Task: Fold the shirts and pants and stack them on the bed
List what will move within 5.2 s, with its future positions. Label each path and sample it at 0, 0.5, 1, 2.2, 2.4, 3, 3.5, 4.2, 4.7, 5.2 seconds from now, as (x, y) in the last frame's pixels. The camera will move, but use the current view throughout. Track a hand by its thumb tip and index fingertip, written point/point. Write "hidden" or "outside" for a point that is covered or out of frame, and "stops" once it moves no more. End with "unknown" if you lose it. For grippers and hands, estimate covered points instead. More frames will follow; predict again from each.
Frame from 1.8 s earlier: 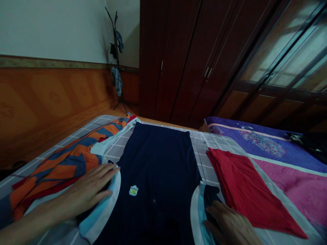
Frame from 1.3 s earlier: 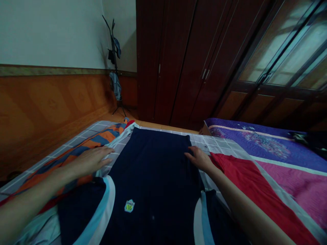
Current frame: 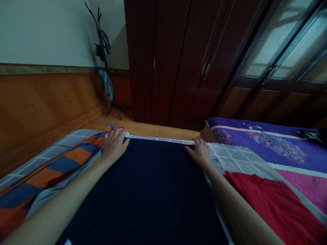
navy polo shirt with light blue and white trim: (151, 208) (151, 208) (151, 208) outside outside outside outside outside outside outside
left hand: (131, 140)/(130, 132) (139, 156)/(139, 144) (98, 215)/(109, 184) outside outside outside outside outside outside/(97, 238) outside/(100, 242)
right hand: (187, 147)/(191, 140) (172, 156)/(175, 146) (173, 155)/(175, 146) outside unknown

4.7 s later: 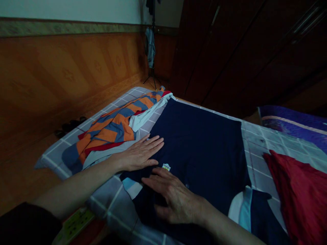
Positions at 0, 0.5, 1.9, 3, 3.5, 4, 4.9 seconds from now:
navy polo shirt with light blue and white trim: (195, 169) (195, 165) (183, 162) (181, 158) (181, 157) (183, 158) (191, 162)
left hand: (158, 164)/(165, 146) (160, 167)/(167, 148) outside/(258, 238) (227, 200)/(237, 187) (219, 206)/(243, 196) (229, 216)/(251, 213) (178, 189)/(179, 192)
right hand: (154, 212)/(141, 182) (156, 201)/(146, 190) outside outside outside outside (214, 228)/(209, 212)

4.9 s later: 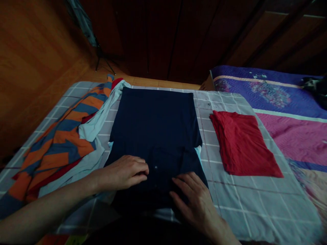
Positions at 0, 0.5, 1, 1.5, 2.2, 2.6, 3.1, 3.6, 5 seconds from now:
navy polo shirt with light blue and white trim: (156, 146) (155, 147) (156, 146) (156, 146) (156, 148) (156, 148) (156, 148) (156, 148) (154, 165)
left hand: (145, 177)/(146, 178) (150, 172)/(157, 171) (150, 175)/(158, 169) (146, 176)/(157, 170) (107, 209)/(126, 189) (97, 196)/(118, 190) (104, 190)/(118, 186) (103, 198)/(123, 193) outside
right hand: (175, 190)/(171, 181) (169, 200)/(160, 195) (171, 196)/(165, 197) (171, 195)/(163, 190) (203, 216)/(189, 198) (209, 214)/(190, 199) (209, 208)/(191, 196) (207, 211)/(186, 194) (189, 230)/(181, 220)

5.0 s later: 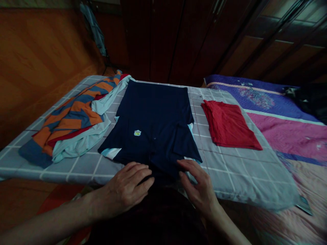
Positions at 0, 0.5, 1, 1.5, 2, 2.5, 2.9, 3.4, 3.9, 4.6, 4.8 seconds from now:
left hand: (146, 186)/(155, 181) (165, 176)/(164, 174) (164, 199)/(165, 203) (146, 165)/(147, 158) (139, 157)/(142, 157) (142, 162)/(149, 163) (144, 171)/(152, 169) (135, 189)/(148, 175) (124, 181)/(144, 174) (117, 168)/(136, 153) (112, 159)/(132, 149)
right hand: (182, 173)/(175, 163) (174, 168)/(171, 166) (175, 183)/(167, 168) (158, 182)/(158, 161) (163, 180)/(152, 171) (162, 181)/(150, 172) (161, 180)/(153, 169) (182, 185)/(173, 171) (189, 175)/(174, 167) (188, 173)/(173, 162) (188, 174)/(172, 162)

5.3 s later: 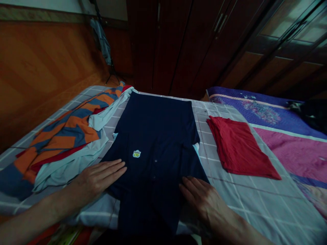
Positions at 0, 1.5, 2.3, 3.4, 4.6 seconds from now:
navy polo shirt with light blue and white trim: (156, 148) (158, 129) (158, 129) (160, 128) (159, 124)
left hand: (107, 175)/(129, 171) (141, 105)/(142, 105) (151, 99)/(146, 104) (154, 101)/(157, 96) (158, 101)/(159, 101)
right hand: (190, 194)/(179, 190) (175, 107)/(178, 110) (175, 104)/(178, 109) (175, 105)/(172, 105) (172, 106)/(170, 105)

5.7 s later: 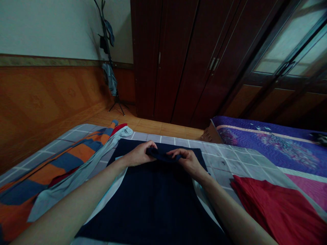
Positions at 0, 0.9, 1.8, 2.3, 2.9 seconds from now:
left hand: (157, 158)/(157, 152) (154, 150)/(152, 146) (152, 158)/(155, 144) (149, 153)/(150, 140) (121, 198)/(128, 173)
right hand: (173, 159)/(173, 159) (177, 154)/(176, 148) (166, 169)/(168, 151) (173, 161)/(176, 148) (166, 192)/(170, 166)

